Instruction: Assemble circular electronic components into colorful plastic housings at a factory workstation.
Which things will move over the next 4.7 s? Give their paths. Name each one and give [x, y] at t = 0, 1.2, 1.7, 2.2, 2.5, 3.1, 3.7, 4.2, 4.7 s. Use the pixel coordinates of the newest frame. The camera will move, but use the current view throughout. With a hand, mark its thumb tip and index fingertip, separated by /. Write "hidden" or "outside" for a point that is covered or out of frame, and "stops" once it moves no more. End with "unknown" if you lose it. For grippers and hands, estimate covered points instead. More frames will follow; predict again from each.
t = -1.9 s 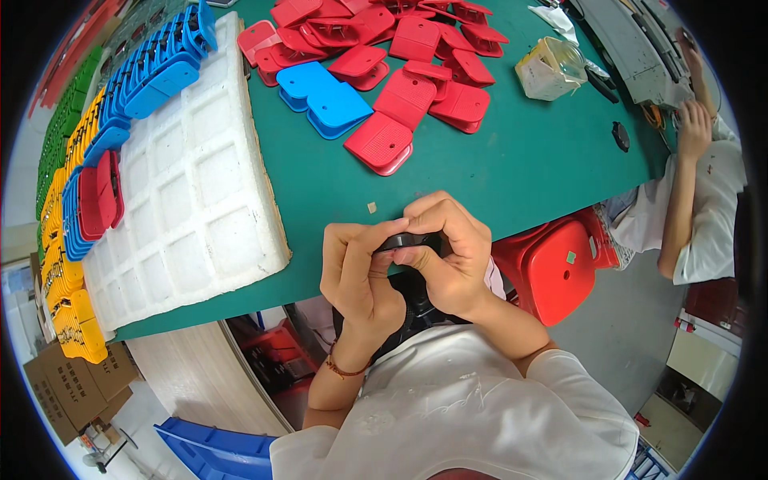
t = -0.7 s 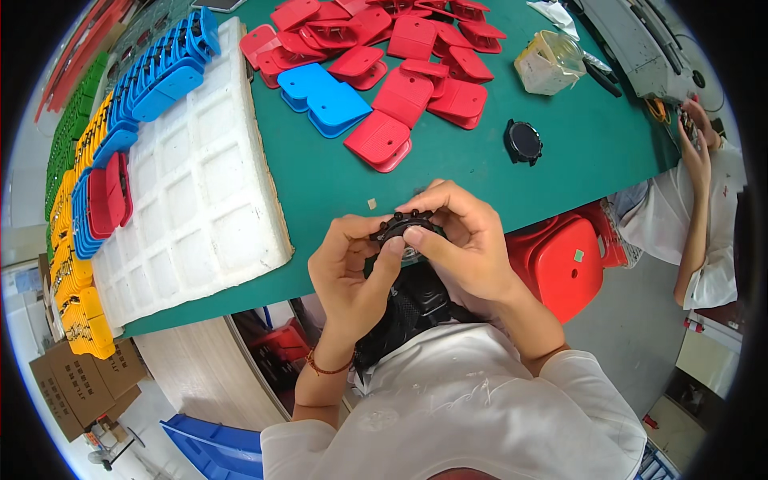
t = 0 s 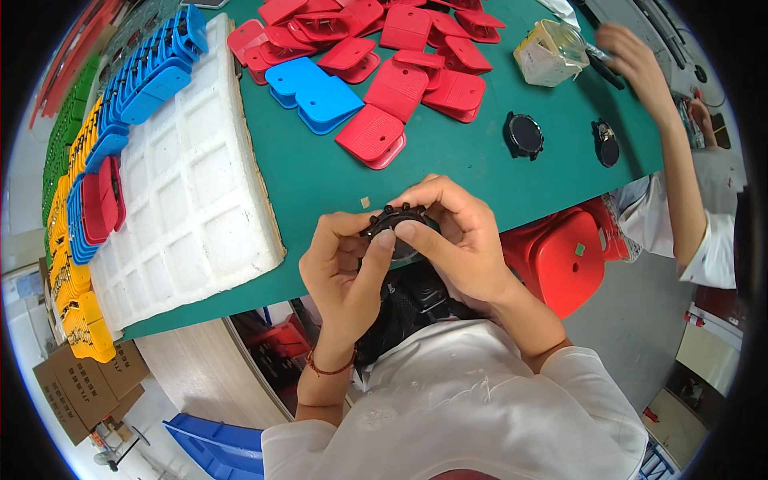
black round watch case: [402, 233] [396, 230] [396, 231] [396, 232] [396, 231] [395, 231] [366, 232] [331, 230] [350, 219]
red plastic clip: [371, 137] [371, 137] [371, 137] [371, 137] [371, 137] [371, 137] [371, 137] [425, 178] [412, 208]
left hand: [386, 236]/[372, 225] [384, 231]/[377, 209] [384, 232]/[377, 215] [384, 233]/[375, 214] [383, 233]/[374, 218] [384, 234]/[371, 216] [367, 243]/[361, 206] [334, 244]/[325, 205] [348, 240]/[321, 207]
right hand: [403, 230]/[399, 209] [408, 224]/[406, 205] [408, 225]/[407, 205] [408, 228]/[405, 208] [408, 228]/[403, 209] [406, 225]/[404, 205] [427, 172]/[407, 153] [460, 191]/[453, 135] [439, 216]/[455, 185]

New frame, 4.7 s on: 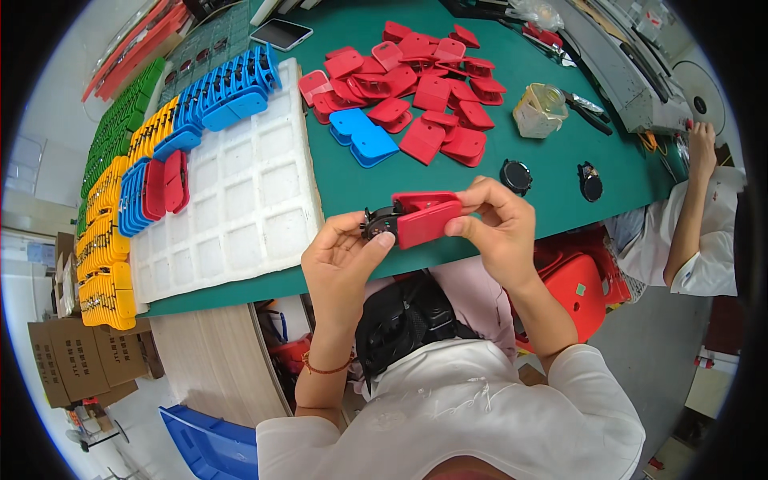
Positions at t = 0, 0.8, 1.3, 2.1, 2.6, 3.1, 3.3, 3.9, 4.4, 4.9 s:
black round watch case: [384, 224] [366, 222] [379, 230] [219, 178] [237, 175] [178, 181] [176, 181] hidden hidden hidden
black round watch case: [516, 176] [516, 176] [516, 176] [516, 176] [516, 176] [516, 176] [516, 176] [516, 176] [516, 176] [475, 212]
red plastic clip: [427, 220] [371, 256] [377, 264] [215, 191] [241, 196] [182, 196] [181, 197] hidden hidden hidden
red plastic clip: [422, 140] [421, 132] [399, 181] [230, 157] [239, 155] [179, 163] [174, 165] hidden hidden hidden
left hand: [382, 239]/[365, 214] [371, 237]/[365, 202] [391, 248]/[370, 204] [236, 185]/[213, 166] [188, 183]/[178, 186] [161, 201]/[159, 208] [162, 207]/[161, 218] [184, 210]/[182, 216] [356, 276]/[362, 270] [445, 237]/[438, 204]
right hand: [446, 226]/[457, 205] [422, 147]/[436, 134] [417, 162]/[409, 142] [273, 161]/[223, 136] [252, 147]/[233, 147] [190, 154]/[175, 155] [184, 162]/[168, 158] [292, 170]/[254, 135] [503, 213]/[543, 155] [475, 236]/[495, 161]

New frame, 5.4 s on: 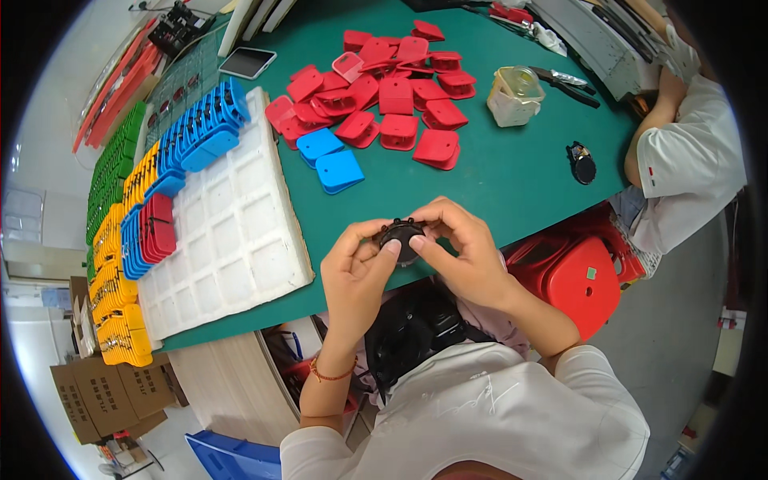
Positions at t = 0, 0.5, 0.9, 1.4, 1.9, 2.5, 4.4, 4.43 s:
black round watch case: [401, 240] [391, 240] [391, 242] [388, 241] [382, 238] stops
red plastic clip: [437, 149] [437, 149] [437, 149] [437, 149] [437, 144] [457, 176] [386, 263] [388, 262]
red plastic clip: [398, 132] [398, 132] [398, 132] [398, 132] [398, 132] [398, 132] [385, 171] [387, 172]
left hand: [393, 249]/[389, 226] [384, 243]/[382, 227] [384, 246]/[383, 230] [380, 245]/[377, 231] [373, 240]/[366, 230] [365, 239]/[359, 226] [379, 239]/[358, 204] [383, 240]/[360, 204]
right hand: [415, 245]/[414, 219] [403, 237]/[406, 227] [404, 240]/[409, 229] [399, 239]/[402, 224] [471, 178]/[451, 161] [471, 189]/[468, 158] [397, 161]/[394, 137] [397, 161]/[392, 138]

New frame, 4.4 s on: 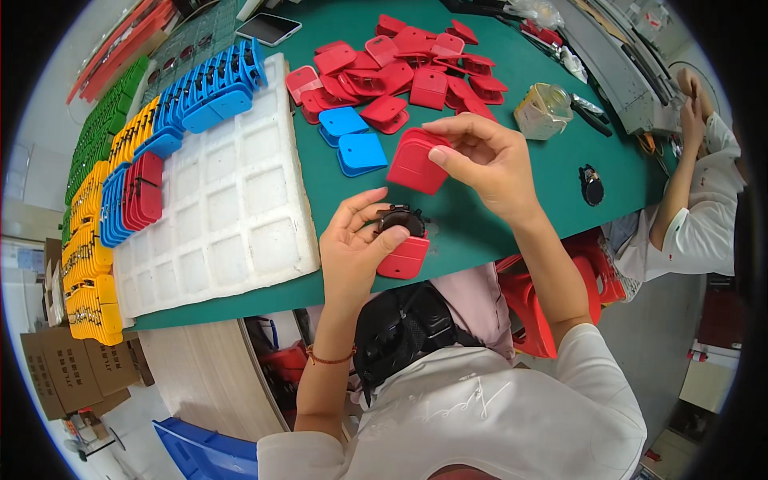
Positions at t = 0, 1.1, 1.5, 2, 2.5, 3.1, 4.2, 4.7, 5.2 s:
black round watch case: [401, 226] [217, 182] hidden hidden hidden hidden hidden hidden hidden
black round watch case: [592, 186] [592, 186] [592, 186] [592, 186] [556, 178] [423, 222] [425, 232] [423, 234] [429, 243]
red plastic clip: [403, 256] [220, 221] [158, 201] hidden hidden hidden hidden hidden hidden
red plastic clip: [420, 161] [217, 148] [157, 165] hidden hidden hidden hidden hidden hidden
left hand: [402, 232]/[379, 191] [222, 182]/[194, 162] [158, 172]/[133, 158] [183, 192]/[157, 158] [392, 270]/[405, 238] [386, 209]/[416, 199] [398, 234]/[414, 202] [394, 238]/[412, 200] [405, 242]/[421, 208]
right hand: [434, 152]/[431, 127] [510, 214]/[503, 144] [548, 219]/[549, 166] [575, 199]/[625, 178] [544, 192]/[590, 153] [445, 249]/[465, 181] [444, 286]/[458, 276] [446, 291]/[463, 280] [463, 228]/[468, 224]

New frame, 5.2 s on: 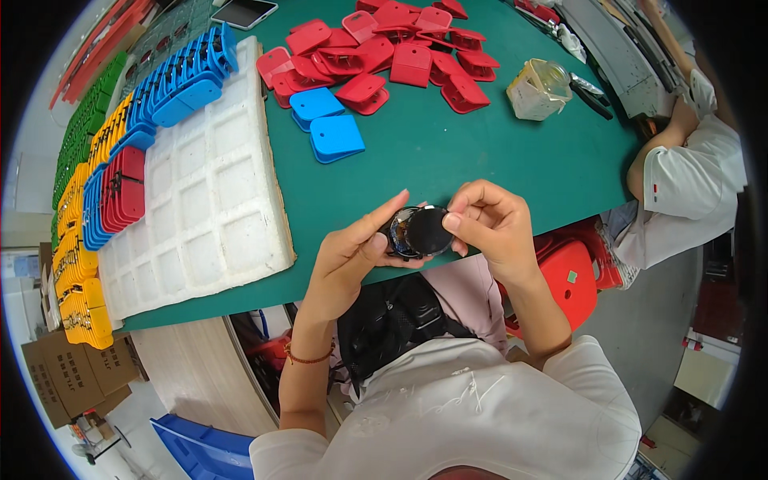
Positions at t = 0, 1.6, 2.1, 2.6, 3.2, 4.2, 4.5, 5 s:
black round watch case: [412, 233] [409, 227] [408, 229] [408, 234] [403, 237] [391, 226] [394, 231] [395, 232]
left hand: [384, 233]/[403, 195] [387, 232]/[401, 187] [401, 244]/[400, 193] [397, 245]/[407, 208] [392, 244]/[404, 214] [380, 232]/[375, 208] [383, 234]/[378, 216] [383, 235]/[379, 221]
right hand: [449, 217]/[454, 212] [434, 220]/[443, 214] [427, 231]/[440, 223] [412, 243]/[421, 211] [408, 241]/[419, 226] [401, 226]/[400, 208] [403, 229]/[406, 217] [405, 228]/[407, 218]

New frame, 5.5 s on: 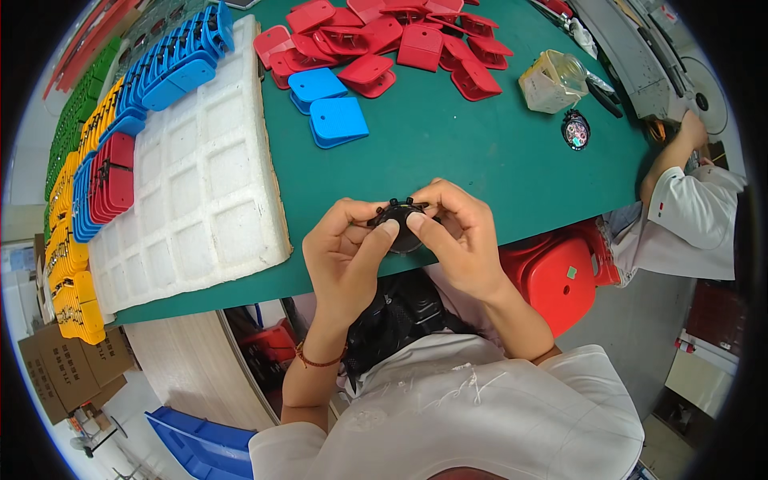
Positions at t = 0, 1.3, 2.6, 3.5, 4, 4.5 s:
black round watch case: [400, 226] [400, 229] [398, 231] [273, 180] [251, 139] [252, 139]
blue plastic clip: [338, 121] [338, 121] [338, 121] [324, 113] [326, 79] [286, 116]
left hand: [387, 227]/[384, 213] [387, 230]/[382, 218] [386, 231]/[379, 220] [259, 196]/[257, 159] [243, 153]/[232, 138] [251, 154]/[233, 138]
right hand: [412, 220]/[413, 212] [411, 224]/[413, 215] [408, 226]/[413, 217] [332, 154]/[319, 129] [353, 68]/[345, 44] [326, 97]/[308, 79]

